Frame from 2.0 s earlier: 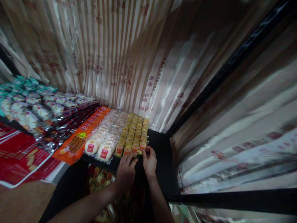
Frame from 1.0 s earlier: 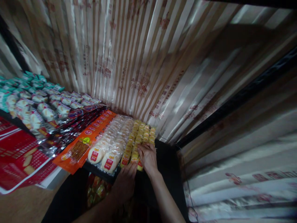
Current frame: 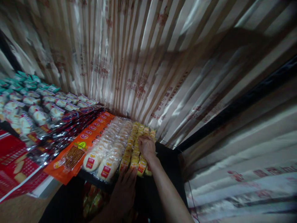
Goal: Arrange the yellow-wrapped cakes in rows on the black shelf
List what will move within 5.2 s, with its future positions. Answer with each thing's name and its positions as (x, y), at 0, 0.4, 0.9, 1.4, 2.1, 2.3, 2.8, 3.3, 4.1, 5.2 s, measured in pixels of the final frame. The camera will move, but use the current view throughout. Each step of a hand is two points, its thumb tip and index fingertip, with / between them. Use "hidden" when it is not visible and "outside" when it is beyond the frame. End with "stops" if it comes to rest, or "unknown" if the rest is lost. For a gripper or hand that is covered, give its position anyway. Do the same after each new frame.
left hand: (133, 185)/(138, 174) (133, 185)/(138, 174) (136, 185)/(138, 174) (131, 185)/(138, 173) (142, 191)/(146, 176) (140, 191)/(145, 175) (140, 187)/(145, 174) stops
right hand: (140, 139)/(138, 141) (141, 135)/(139, 137) (142, 129)/(140, 129) (152, 138)/(148, 134) (155, 180)/(150, 170) (152, 172)/(147, 162) (147, 165)/(142, 156) (148, 155)/(142, 148) (148, 146)/(144, 140) (148, 138)/(145, 135)

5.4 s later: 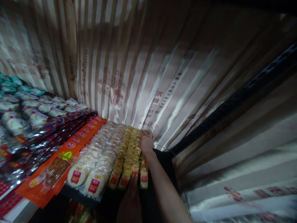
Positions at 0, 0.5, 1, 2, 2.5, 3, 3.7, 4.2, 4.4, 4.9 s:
left hand: (133, 198)/(138, 181) (133, 199)/(141, 182) (135, 198)/(140, 183) (139, 191)/(142, 177) (141, 191)/(142, 176) (141, 192)/(143, 174) (139, 193)/(143, 175) (137, 194)/(144, 176) (137, 194)/(143, 176) (135, 197)/(144, 175)
right hand: (142, 139)/(138, 135) (155, 155)/(153, 148) (144, 181)/(145, 174) (151, 169)/(147, 160) unknown

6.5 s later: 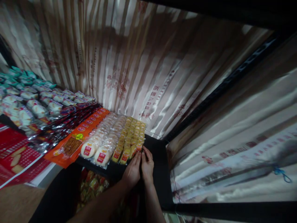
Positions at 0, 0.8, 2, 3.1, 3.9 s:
left hand: (137, 166)/(141, 154) (115, 170)/(125, 158) (117, 167)/(124, 158) unknown
right hand: (144, 153)/(143, 148) (132, 155)/(136, 150) (132, 153)/(131, 154) (123, 198)/(123, 189) (127, 210)/(128, 196)

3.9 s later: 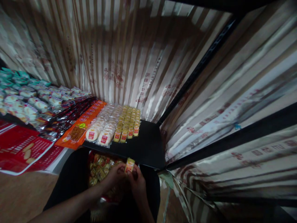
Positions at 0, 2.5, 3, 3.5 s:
yellow-wrapped cake: (130, 166) (143, 115) stops
left hand: (129, 175)/(129, 170) (146, 143)/(146, 137) (111, 177)/(114, 169) (103, 161)/(102, 159)
right hand: (130, 171)/(130, 164) (146, 137)/(145, 133) (121, 173)/(118, 169) (110, 165)/(108, 159)

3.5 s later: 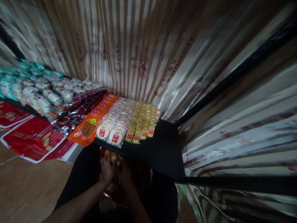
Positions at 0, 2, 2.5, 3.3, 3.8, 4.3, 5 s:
right hand: (120, 166)/(118, 158) (162, 121)/(161, 120) unknown

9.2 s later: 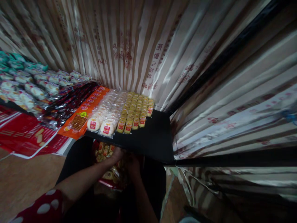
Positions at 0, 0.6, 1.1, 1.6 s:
yellow-wrapped cake: hidden (131, 168) (137, 162) (143, 154)
left hand: (126, 148)/(128, 146) (123, 165)/(126, 161) (131, 154)/(131, 155) (144, 146)/(145, 142)
right hand: (128, 160)/(128, 153) (138, 167)/(135, 166) (144, 163)/(141, 160) (149, 160)/(144, 156)

